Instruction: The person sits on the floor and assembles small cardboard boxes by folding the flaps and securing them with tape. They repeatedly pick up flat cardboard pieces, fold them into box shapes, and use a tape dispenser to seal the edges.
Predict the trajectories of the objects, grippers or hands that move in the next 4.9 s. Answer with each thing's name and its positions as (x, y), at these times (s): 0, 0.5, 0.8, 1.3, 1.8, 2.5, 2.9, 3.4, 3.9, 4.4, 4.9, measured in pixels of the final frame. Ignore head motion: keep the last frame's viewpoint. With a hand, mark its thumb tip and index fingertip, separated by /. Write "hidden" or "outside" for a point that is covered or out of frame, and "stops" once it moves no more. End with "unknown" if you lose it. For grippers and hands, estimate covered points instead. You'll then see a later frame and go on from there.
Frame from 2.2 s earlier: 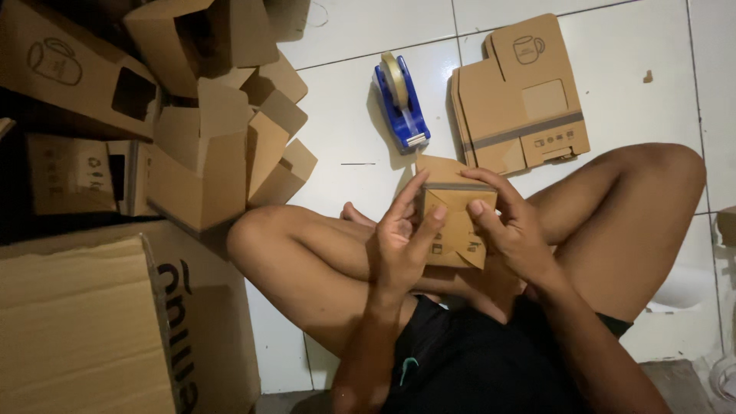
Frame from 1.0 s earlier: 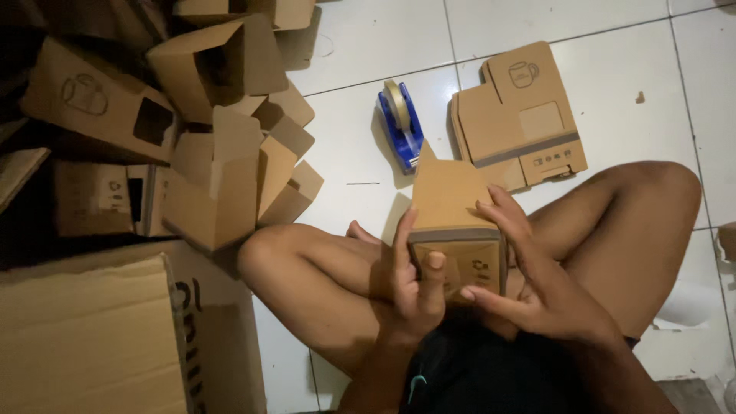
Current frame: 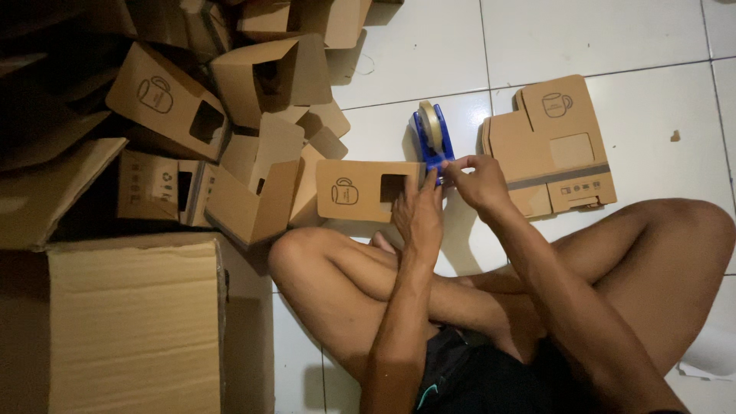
small brown cardboard mug box: (368, 190) (367, 190) (367, 189) (368, 188) (367, 190) (365, 193) (362, 198) (416, 207) (420, 200) (422, 198) (424, 195)
left hand: (439, 189)/(435, 171) (443, 187)/(435, 171) (445, 187)/(434, 171) (444, 185)/(435, 170) (444, 186)/(434, 172) (457, 183)/(423, 158) (461, 186)/(419, 157) (429, 229)/(363, 187) (433, 222)/(391, 178) (432, 223)/(399, 180) (451, 220)/(407, 180)
right hand: (445, 162)/(445, 169) (453, 186)/(452, 192) (454, 189)/(454, 195) (456, 193)/(456, 198) (457, 198)/(456, 202) (455, 195)/(452, 195) (454, 204)/(454, 204) (453, 229)/(449, 227) (444, 230)/(442, 229) stops

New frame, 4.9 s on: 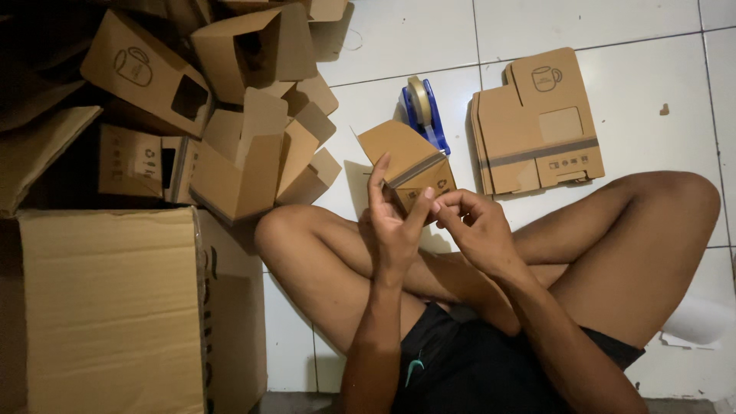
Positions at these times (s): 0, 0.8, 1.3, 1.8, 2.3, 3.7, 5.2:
small brown cardboard mug box: (407, 168) (394, 167) (392, 167) (396, 181) (402, 177) (387, 88) (211, 93)
small brown cardboard mug box: (537, 125) (537, 125) (537, 125) (537, 125) (537, 125) (537, 125) (496, 138)
left hand: (433, 191)/(390, 153) (422, 192)/(372, 170) (425, 197)/(368, 177) (406, 192)/(360, 174) (406, 194)/(370, 173) (352, 190)/(372, 179) (530, 234)/(527, 200)
right hand: (432, 205)/(429, 207) (427, 212)/(446, 174) (424, 209)/(442, 176) (427, 212)/(439, 175) (418, 198)/(442, 170) (427, 152)/(401, 135) (560, 177)/(565, 168)

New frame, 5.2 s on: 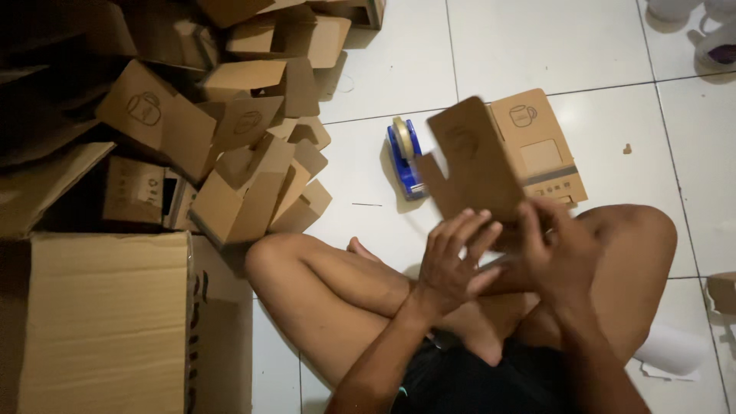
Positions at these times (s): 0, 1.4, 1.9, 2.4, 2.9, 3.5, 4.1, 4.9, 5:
small brown cardboard mug box: (474, 173) (457, 237) (417, 230) (427, 224) (432, 246) (431, 240) (433, 243) (441, 241) (444, 241)
left hand: (503, 261)/(496, 229) (461, 251)/(450, 206) (415, 225)/(385, 200) (410, 221)/(391, 192) (425, 234)/(427, 212) (438, 239)/(439, 215) (435, 236)/(434, 213) (427, 231)/(419, 208) (430, 234)/(422, 207)
right hand: (528, 209)/(533, 200) (516, 236)/(492, 210) (433, 280)/(453, 202) (444, 248)/(455, 200) (464, 257)/(450, 205) (449, 256)/(441, 199) (448, 251)/(441, 207) (436, 270)/(446, 202) (438, 262)/(449, 200)

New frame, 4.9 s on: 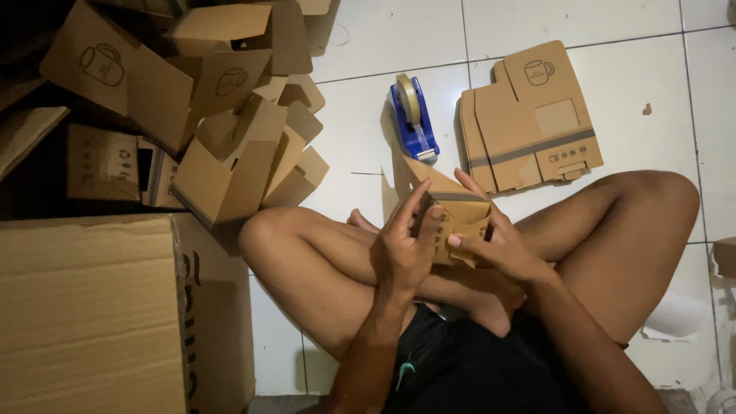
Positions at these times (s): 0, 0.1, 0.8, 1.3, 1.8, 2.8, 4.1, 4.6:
small brown cardboard mug box: (451, 216) (454, 217) (464, 210) (462, 212) (462, 215) (456, 213) (342, 165) (344, 164)
left hand: (439, 207)/(428, 181) (443, 211)/(434, 180) (471, 243)/(436, 168) (458, 225)/(432, 170) (453, 219)/(434, 178) (445, 210)/(422, 166) (413, 171)/(410, 148) (416, 170)/(411, 149)
right hand: (446, 248)/(457, 173) (448, 240)/(460, 171) (469, 225)/(477, 166) (463, 221)/(470, 168) (464, 207)/(468, 168) (474, 201)/(472, 168) (419, 137)/(424, 143) (425, 144)/(429, 154)

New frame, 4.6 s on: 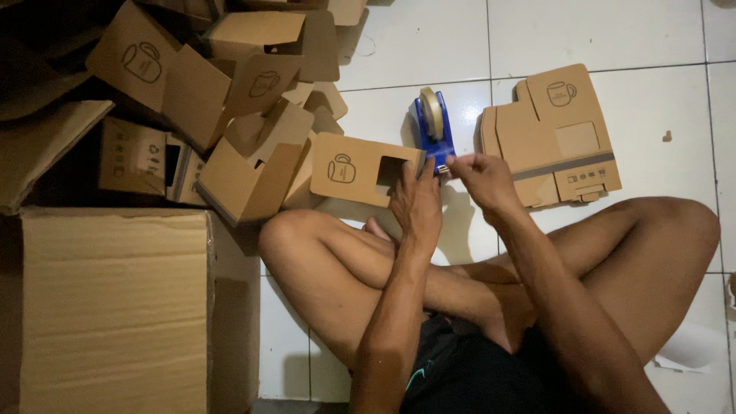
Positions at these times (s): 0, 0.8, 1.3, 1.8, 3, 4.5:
small brown cardboard mug box: (365, 171) (351, 183) (351, 179) (353, 181) (412, 175) (406, 179)
left hand: (436, 181)/(432, 160) (438, 181)/(412, 155) (450, 173)/(411, 153) (417, 184)/(418, 147) (428, 212)/(404, 183) (429, 196)/(377, 190)
right hand: (446, 156)/(449, 167) (447, 182)/(446, 186) (448, 181)/(448, 186) (463, 190)/(462, 193) (436, 207)/(432, 209) (437, 214)/(461, 189)

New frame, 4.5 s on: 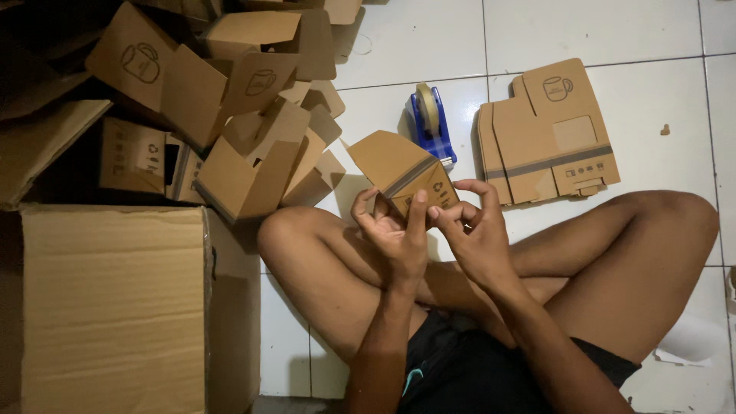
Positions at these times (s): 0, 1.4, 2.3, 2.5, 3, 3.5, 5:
small brown cardboard mug box: (403, 176) (403, 182) outside (387, 83) stops
small brown cardboard mug box: (549, 136) (549, 136) (549, 136) (549, 136) (537, 134) (541, 136) (504, 229)
left hand: (424, 192)/(373, 187) (422, 193)/(366, 179) (359, 188)/(374, 175) (363, 192)/(379, 180) (420, 194)/(418, 181) (392, 165)/(385, 153) (596, 279)/(560, 200)
right hand: (432, 210)/(456, 185) (443, 212)/(449, 173) (314, 125)/(336, 66) (387, 171)/(385, 146) (579, 131)/(611, 125) (606, 135)/(602, 136) (551, 250)/(524, 214)

